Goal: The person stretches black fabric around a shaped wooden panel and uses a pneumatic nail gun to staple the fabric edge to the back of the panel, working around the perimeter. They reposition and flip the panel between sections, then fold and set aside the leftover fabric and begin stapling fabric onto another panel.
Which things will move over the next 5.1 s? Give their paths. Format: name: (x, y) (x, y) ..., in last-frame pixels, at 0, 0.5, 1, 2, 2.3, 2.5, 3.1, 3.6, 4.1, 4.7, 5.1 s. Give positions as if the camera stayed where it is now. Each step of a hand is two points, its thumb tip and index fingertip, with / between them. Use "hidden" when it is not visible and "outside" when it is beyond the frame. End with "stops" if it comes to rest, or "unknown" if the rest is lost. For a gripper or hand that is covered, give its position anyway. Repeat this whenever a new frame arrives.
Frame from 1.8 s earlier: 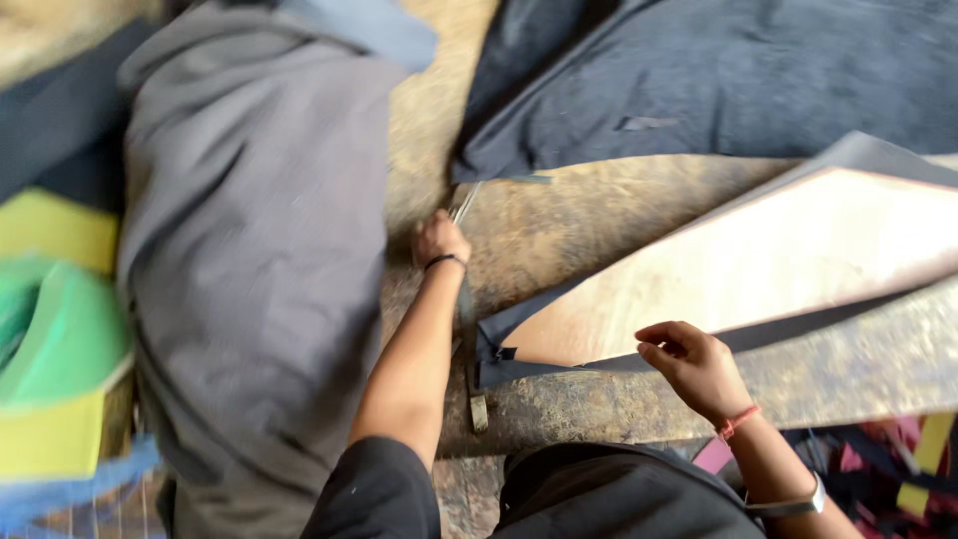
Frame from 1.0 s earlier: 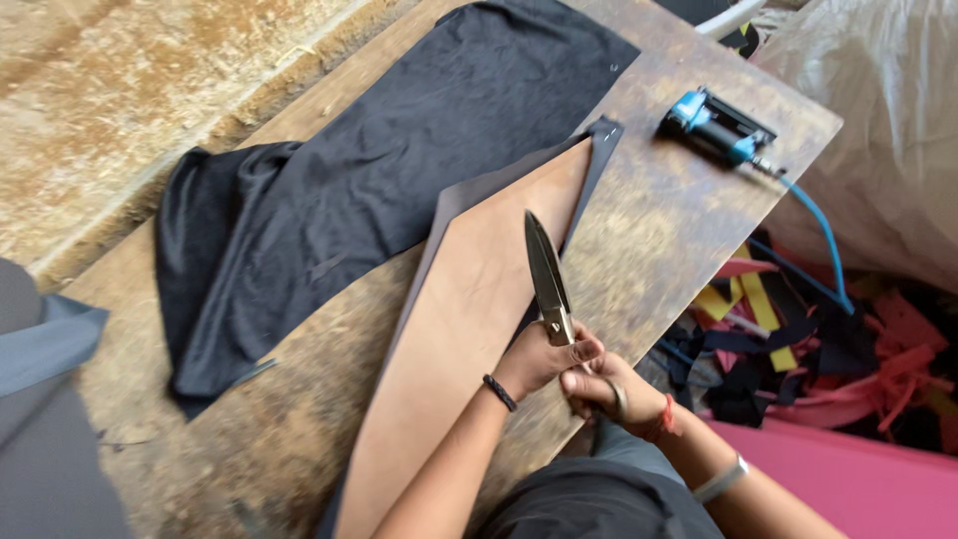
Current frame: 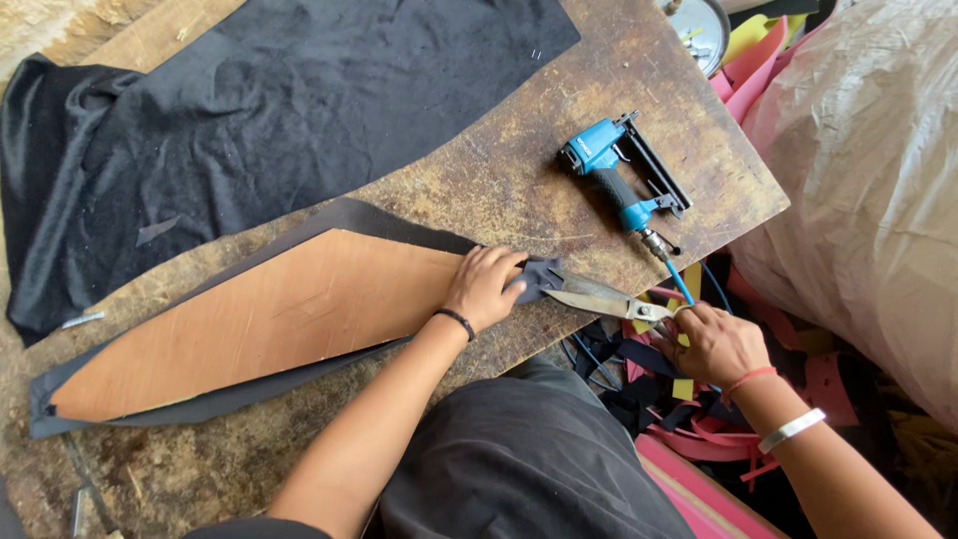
large metal scissors: (636, 310) (586, 296) (576, 296) (525, 389) (514, 361) (514, 364) (543, 383) (577, 440) (595, 392) (573, 281) (521, 222)
fabric-wrapped wooden panel: (299, 311) (300, 317) (295, 311) (344, 313) (381, 293) (379, 293) (400, 303) (403, 318) (354, 350) (374, 332) (404, 344)
small black fabric scrap: hidden hidden hidden hidden hidden hidden hidden hidden hidden (472, 449) (415, 479)
left hand: (526, 282)/(526, 250) (520, 275)/(526, 279) (513, 258)/(513, 261) (575, 288)/(556, 295) (593, 303)/(581, 296) (585, 308)/(570, 303) (592, 318)/(581, 315) (591, 319)/(579, 317) (552, 322)/(547, 321) (451, 405)/(444, 397) (407, 298)/(386, 276)
right hand: (656, 341)/(680, 330) (606, 313)/(621, 293) (598, 315)/(618, 307) (515, 410)/(498, 436) (473, 352)/(459, 375) (475, 341)/(457, 357) (512, 349)/(489, 369) (570, 436)/(549, 462) (571, 410)/(575, 435) (561, 297)/(574, 311) (536, 234)/(551, 225)

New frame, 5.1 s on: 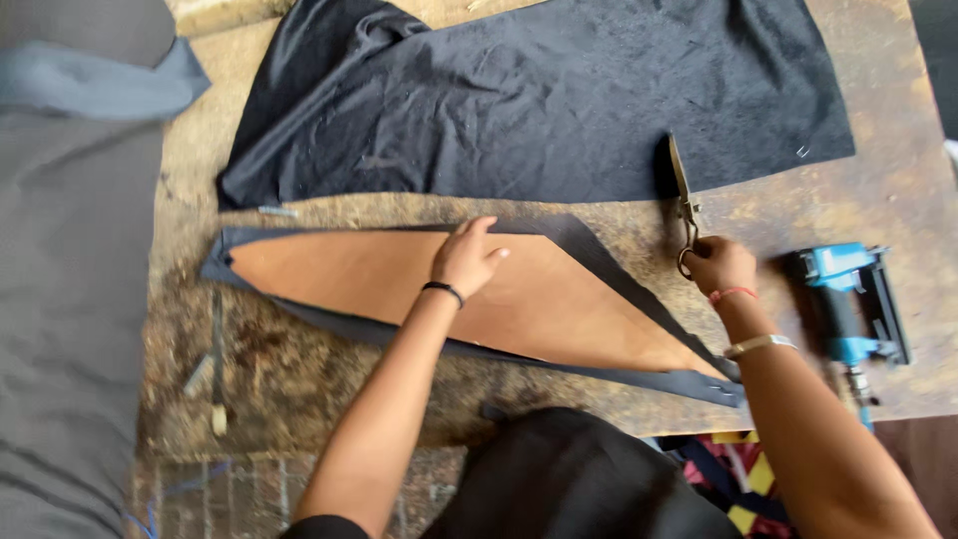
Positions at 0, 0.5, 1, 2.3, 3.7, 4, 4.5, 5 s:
large metal scissors: (687, 207) (657, 241) stops
fabric-wrapped wooden panel: (479, 296) (479, 325) (467, 329) (442, 295) (447, 304) (443, 309) (446, 314) (454, 315)
blue pneumatic staple gun: (849, 302) (849, 302) (849, 302) (770, 317) (841, 336) (865, 359) (874, 389) (874, 389)
left hand: (503, 251)/(492, 219) (531, 262)/(523, 265) (518, 257)/(524, 259) (521, 282)/(530, 252) (541, 285)/(547, 262) (665, 377)/(653, 364) (664, 387)/(658, 382) (682, 383)/(682, 383)
right hand: (674, 239)/(692, 237) (567, 262)/(574, 270) (544, 298)/(537, 284) (737, 323)/(758, 310) (795, 340)/(855, 303) (784, 351)/(813, 327) (694, 388)/(669, 393) (691, 383)/(677, 381)

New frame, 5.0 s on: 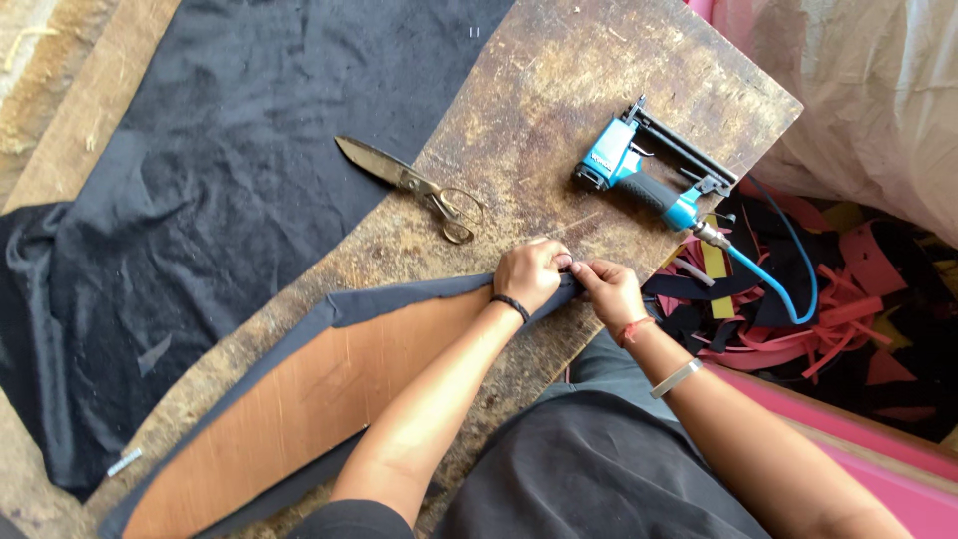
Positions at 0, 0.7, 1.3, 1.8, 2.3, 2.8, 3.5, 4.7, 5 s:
fabric-wrapped wooden panel: (314, 389) (328, 388) (325, 397) (331, 394) (333, 395) (330, 394) (321, 377) (345, 377) (349, 372)
blue pneumatic staple gun: (654, 168) (654, 168) (651, 165) (623, 304) (612, 308) (600, 311) (600, 185) (571, 199) (585, 169)
left hand: (562, 258)/(564, 257) (555, 261)/(557, 256) (553, 286)/(559, 254) (561, 288)/(567, 261) (564, 285)/(569, 265) (561, 282)/(563, 266) (388, 344)/(387, 331) (398, 383)/(399, 382) (404, 372)/(400, 375)
right hand: (564, 256)/(556, 261) (551, 256)/(549, 235) (618, 209)/(651, 130) (610, 295)/(620, 300) (607, 292)/(607, 295) (590, 290)/(607, 307) (585, 185)/(584, 150) (545, 181)/(552, 161) (591, 184)/(611, 105)

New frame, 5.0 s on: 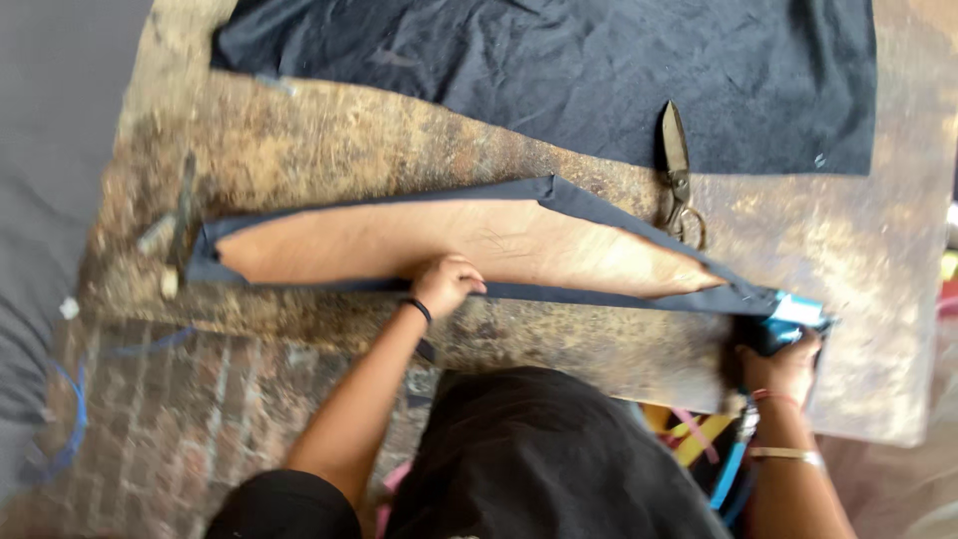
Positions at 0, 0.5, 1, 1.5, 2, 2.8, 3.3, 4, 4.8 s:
fabric-wrapped wooden panel: (479, 244) (459, 231) (469, 241) (479, 246) (486, 244) (461, 259) stops
blue pneumatic staple gun: (786, 332) (787, 356) (560, 299) (567, 306) (575, 303) (440, 196) (445, 263) (436, 300) (568, 299)
strip of staples: (274, 82) (274, 82) (274, 82) (274, 82) (274, 82) (274, 82) (295, 91) (367, 245) hidden
left hand: (486, 287)/(480, 285) (487, 261)/(482, 259) (504, 273)/(498, 268) (511, 280)/(503, 276) (504, 270)/(500, 265) (293, 206)/(303, 200) (301, 124)/(312, 85) (382, 230)/(392, 211) (480, 282)/(474, 264)
right hand: (735, 341)/(814, 318) (748, 356)/(793, 340) (548, 319)/(571, 304) (552, 325)/(580, 319) (557, 315)/(569, 318) (443, 178)/(431, 162) (446, 253)/(447, 230) (439, 310)/(438, 273) (589, 308)/(569, 273)

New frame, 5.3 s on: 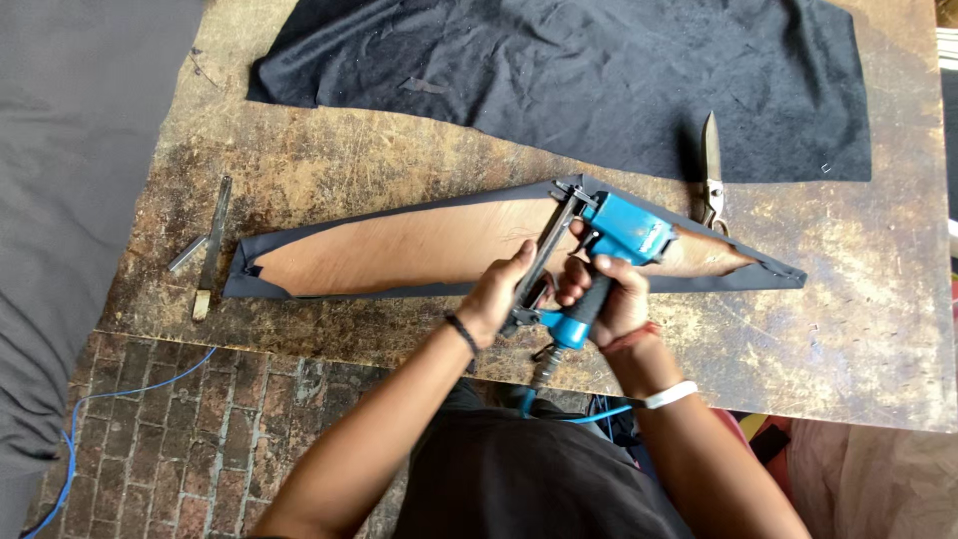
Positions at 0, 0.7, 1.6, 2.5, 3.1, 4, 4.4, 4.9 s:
fabric-wrapped wooden panel: (501, 243) (499, 247) (515, 261) (475, 307) (469, 279) (467, 276) (455, 277) (451, 280)
blue pneumatic staple gun: (596, 258) (598, 315) (688, 341) (697, 359) (579, 290) (580, 283) (645, 231) (626, 235)
left hand: (526, 241)/(544, 291) (523, 283)/(518, 268) (526, 273)/(526, 265) (462, 317)/(465, 297) (471, 271)/(474, 233) (566, 231)/(591, 197) (558, 232)/(587, 194) (552, 241)/(591, 193)
right hand: (599, 262)/(577, 232) (592, 340)/(611, 320) (662, 357)/(690, 357) (679, 383)/(706, 348) (562, 294)/(568, 312) (563, 289)/(573, 295) (625, 229)/(627, 239) (604, 241)/(608, 255)

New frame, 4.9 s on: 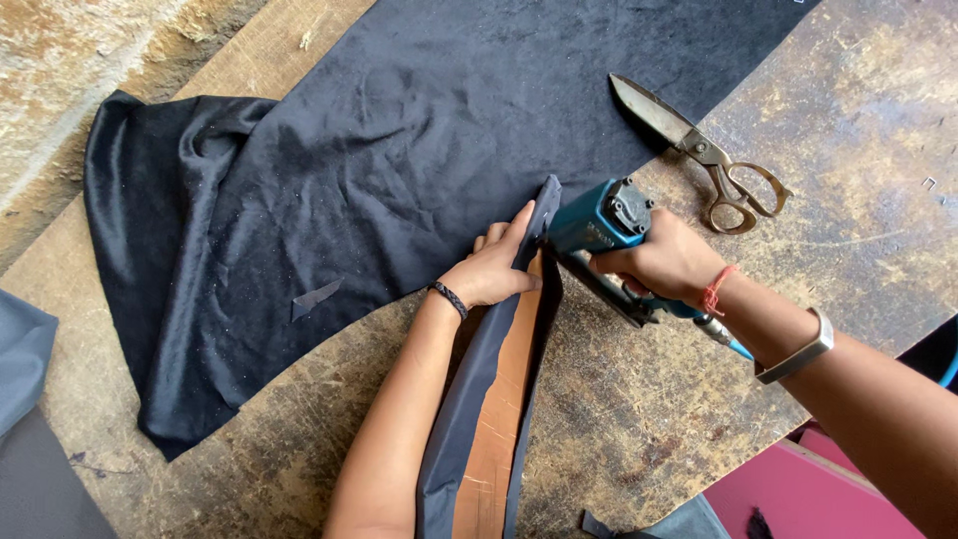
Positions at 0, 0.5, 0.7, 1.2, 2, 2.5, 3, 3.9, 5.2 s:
fabric-wrapped wooden panel: (482, 419) (477, 424) (485, 431) (486, 431) (476, 466) (467, 500) (467, 487) (408, 423) (497, 340)
blue pneumatic staple gun: (611, 240) (574, 367) (585, 366) (600, 301) (574, 390) (544, 464) (587, 418) (656, 346) (693, 362)
left hand: (536, 287)/(527, 202) (457, 315)/(501, 286) (508, 328)/(507, 279) (510, 353)/(506, 270) (489, 429)/(466, 352) (483, 478)/(447, 377) (459, 491)/(427, 419) (405, 495)/(357, 476) (476, 292)/(435, 231)
right hand: (596, 267)/(611, 274) (575, 394)/(596, 389) (581, 392)/(589, 378) (598, 314)/(615, 320) (570, 399)/(574, 381) (548, 460)/(552, 433) (585, 427)/(606, 407) (582, 341)/(573, 322) (506, 252)/(486, 261)

